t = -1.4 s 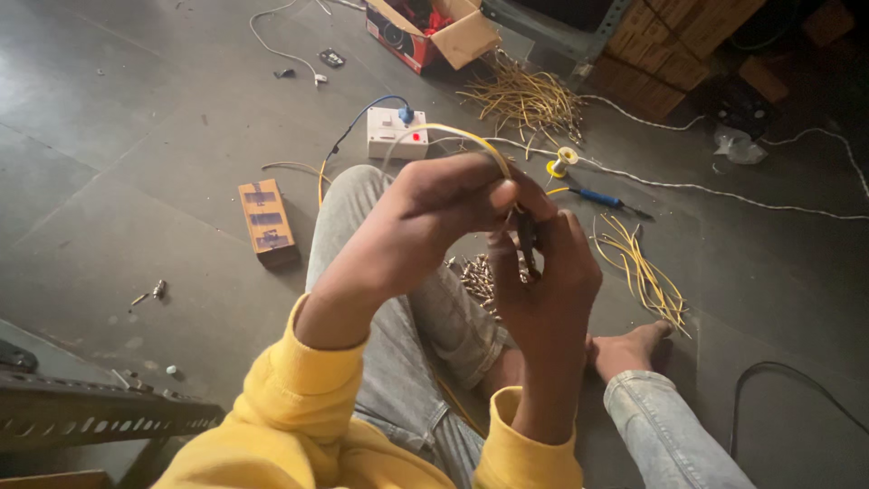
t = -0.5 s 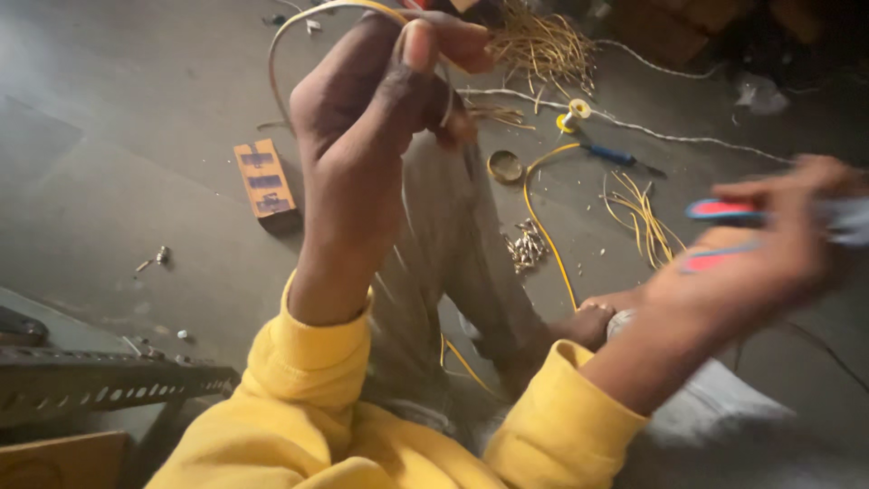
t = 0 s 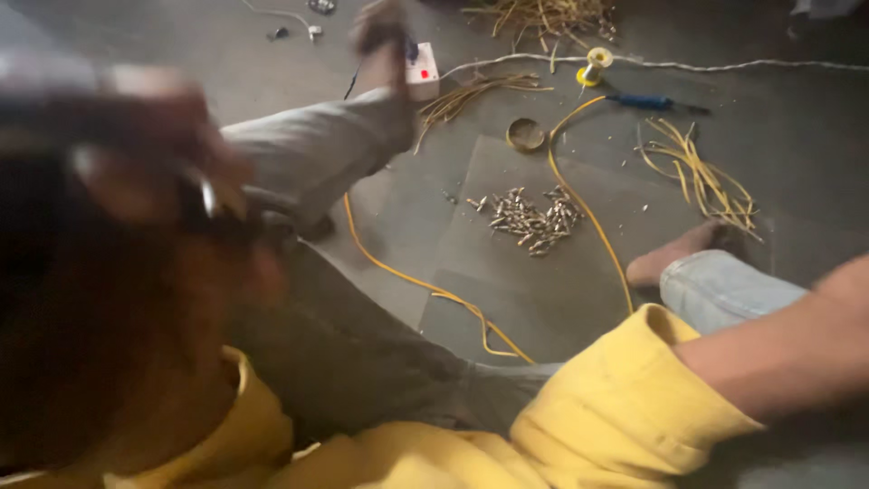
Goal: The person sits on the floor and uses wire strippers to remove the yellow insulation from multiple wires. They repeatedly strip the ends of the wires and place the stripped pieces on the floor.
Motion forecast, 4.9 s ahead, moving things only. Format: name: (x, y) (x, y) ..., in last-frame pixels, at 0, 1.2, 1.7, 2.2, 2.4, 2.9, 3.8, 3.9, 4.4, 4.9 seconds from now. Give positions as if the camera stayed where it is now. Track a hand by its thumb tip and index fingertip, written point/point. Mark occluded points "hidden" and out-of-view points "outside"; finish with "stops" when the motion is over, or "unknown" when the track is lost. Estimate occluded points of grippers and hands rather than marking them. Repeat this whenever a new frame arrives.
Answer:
wire strippers with red and blue handles: hidden (729, 184) (713, 153) (627, 145) (597, 143) (606, 148) (585, 152) (585, 153) (593, 155) (596, 167)
short yellow and white wire: hidden (652, 155) (620, 141) (551, 160) (525, 109) (552, 106) (557, 105) (557, 106) (562, 109) (573, 116)
left hand: (147, 115)/(226, 101) (620, 145)/(588, 167) (599, 144)/(598, 132) (573, 81)/(568, 78) (548, 37)/(537, 49) (546, 102)/(541, 91) (550, 120)/(552, 101) (552, 119)/(553, 103) (556, 131)/(557, 106) (566, 129)/(552, 112)
right hand: outside (677, 131)/(678, 137) (646, 128)/(642, 120) (563, 135)/(563, 155) (542, 143)/(546, 156) (592, 141)/(605, 123) (559, 163)/(574, 114) (557, 163)/(573, 114) (576, 145)/(584, 141) (575, 152)/(584, 129)

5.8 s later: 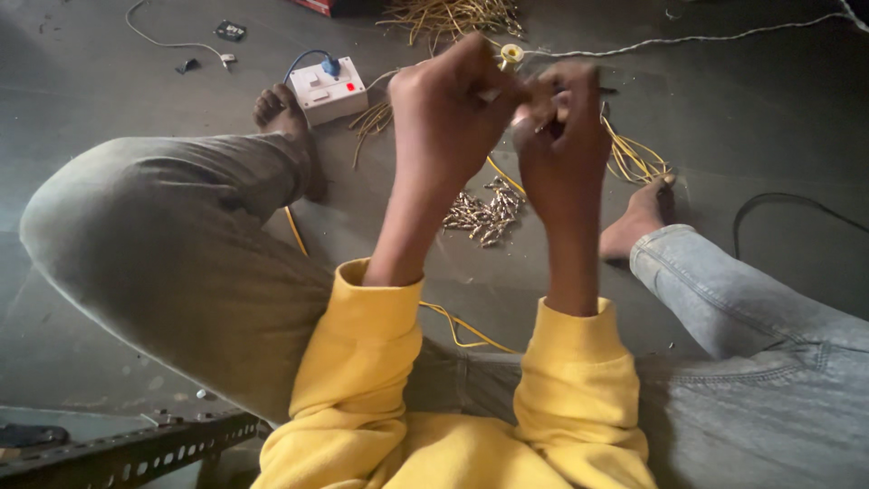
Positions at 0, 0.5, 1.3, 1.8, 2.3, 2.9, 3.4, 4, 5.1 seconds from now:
wire strippers with red and blue handles: (554, 120) (589, 101) (589, 114) (576, 140) (578, 131) (543, 142) (544, 146) (539, 146) (538, 139)
short yellow and white wire: (519, 98) (518, 70) (526, 106) (506, 120) (500, 95) (517, 97) (518, 109) (508, 109) (460, 83)
left hand: (535, 83)/(478, 89) (518, 85)/(534, 72) (528, 116)/(522, 108) (511, 117)/(518, 114) (506, 102)/(507, 97) (515, 103)/(521, 95) (510, 114)/(521, 103) (539, 127)/(497, 110) (464, 56)/(472, 39)
right hand: (528, 118)/(554, 81) (547, 93)/(547, 80) (547, 102)/(553, 111) (540, 120)/(544, 123) (538, 130)/(548, 128) (518, 143)/(525, 114) (514, 135)/(524, 116) (518, 149)/(520, 129) (501, 131)/(497, 129)

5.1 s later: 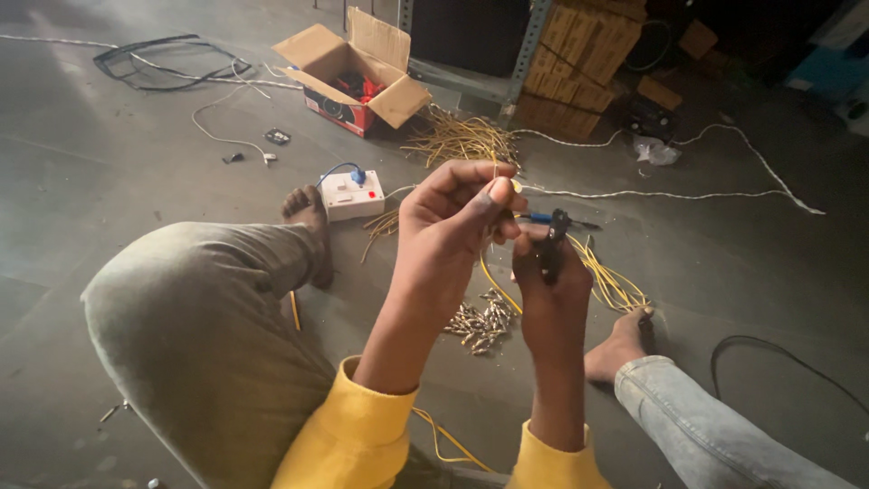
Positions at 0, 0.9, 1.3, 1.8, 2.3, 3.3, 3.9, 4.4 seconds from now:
wire strippers with red and blue handles: (551, 250) (530, 307) (520, 333) stops
short yellow and white wire: (492, 201) (458, 216) (471, 204) (503, 194) (553, 199) (559, 212) (561, 213) (586, 245)
round yellow flux tin: hidden (493, 218) (504, 209) (528, 191) (626, 213) (613, 249) (637, 244) (647, 251)
left hand: (498, 182)/(506, 168) (462, 215)/(458, 215) (477, 207)/(472, 211) (510, 190)/(505, 191) (559, 206)/(546, 204) (570, 219)/(557, 227) (570, 224)/(559, 224) (589, 246)/(573, 249)
right hand: (518, 238)/(514, 234) (480, 228)/(510, 204) (477, 248)/(492, 228) (551, 198)/(551, 176) (676, 243)/(635, 185) (626, 314)/(661, 238) (658, 306)/(679, 236) (689, 314)/(691, 245)

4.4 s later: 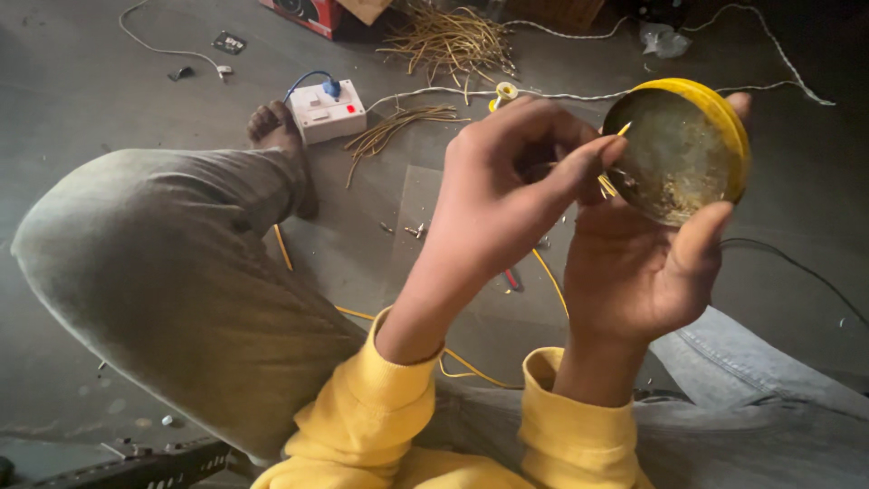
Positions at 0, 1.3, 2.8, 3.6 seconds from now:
short yellow and white wire: (608, 147) (589, 150) (586, 133) (544, 101)
round yellow flux tin: (675, 152) (671, 158) (678, 163) (456, 234)
left hand: (613, 146)/(591, 153) (594, 128)/(589, 146) (592, 129)/(575, 148) (541, 116)/(533, 119)
right hand: (726, 221)/(726, 143) (720, 223)/(708, 151) (731, 223)/(708, 153) (464, 205)/(445, 217)

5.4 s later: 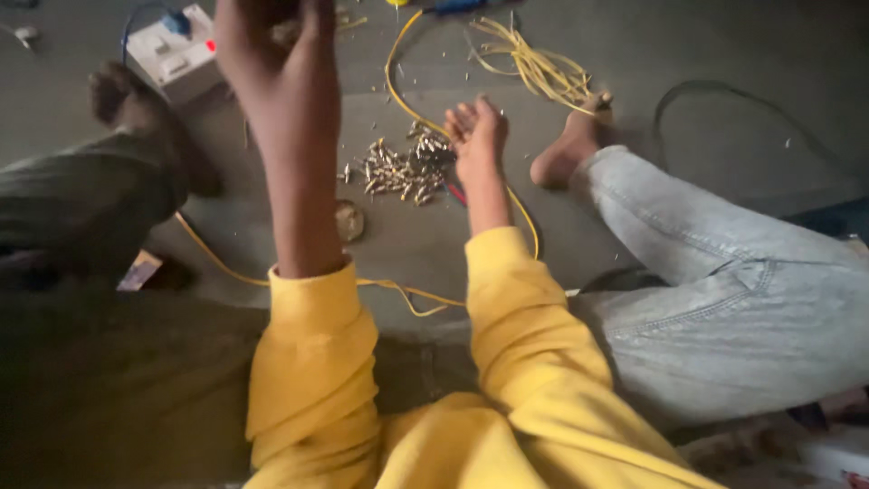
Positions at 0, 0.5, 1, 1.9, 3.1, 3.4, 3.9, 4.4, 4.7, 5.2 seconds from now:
wire strippers with red and blue handles: (448, 177) (448, 177) (448, 177) (453, 171) hidden (391, 116) (384, 114) (322, 128) (304, 130) (318, 139)
short yellow and white wire: hidden (516, 102) (486, 63) (539, 104) stops
short yellow and white wire: hidden hidden hidden (318, 38) outside (251, 13) (249, 13) outside (304, 17) (305, 21)
small bunch of yellow wire pieces: hidden hidden (289, 54) (314, 37) (231, 75) stops
right hand: (479, 84)/(472, 89) (429, 75)/(426, 80) (486, 14)/(489, 8) (452, 133)/(457, 133) (424, 59)/(405, 19) (411, 83)/(419, 76) (388, 91)/(403, 69) (387, 98)/(398, 101) (386, 101)/(400, 103) (384, 110)/(413, 115)

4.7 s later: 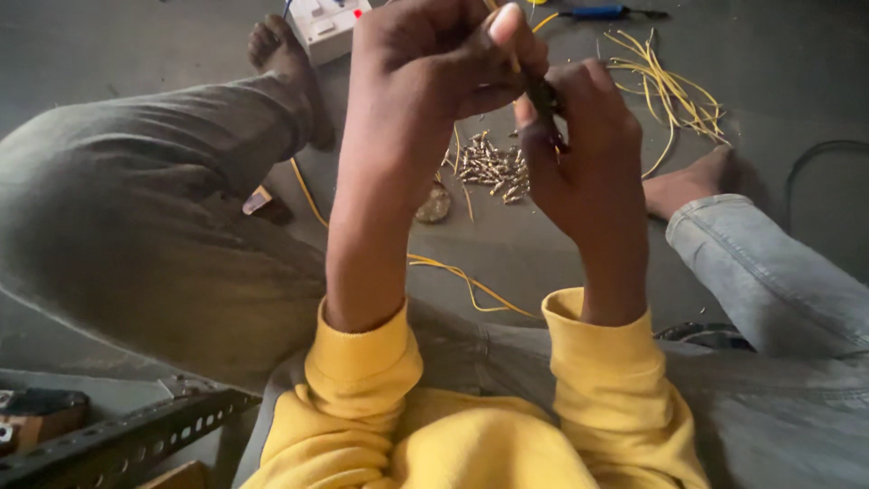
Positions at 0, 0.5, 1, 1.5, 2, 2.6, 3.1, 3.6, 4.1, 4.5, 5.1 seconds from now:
wire strippers with red and blue handles: (546, 109) (551, 120) (566, 120) (566, 126) (567, 126) (625, 92) (619, 104) (571, 112) (658, 109) (601, 107) (574, 96)
short yellow and white wire: (497, 14) (501, 17) (498, 14) (481, 7) (432, 18) (446, 3) (561, 80) (539, 66) (575, 78) (532, 57) (532, 49)
left hand: (506, 14)/(513, 47) (522, 30)/(524, 63) (535, 51)/(547, 59) (516, 39)/(544, 65) (524, 67)/(548, 68) (524, 38)/(552, 28) (560, 92)/(535, 94) (549, 68)/(543, 62) (560, 82)/(558, 68) (550, 54)/(548, 52) (550, 61)/(539, 64)
right hand: (533, 104)/(548, 108) (528, 112)/(556, 122) (529, 112)/(556, 121) (538, 117)/(564, 124) (526, 116)/(564, 128) (558, 96)/(562, 97) (590, 95)/(584, 97) (546, 101)/(552, 109) (590, 105)/(596, 116) (573, 99)/(586, 70) (541, 116)/(559, 61)

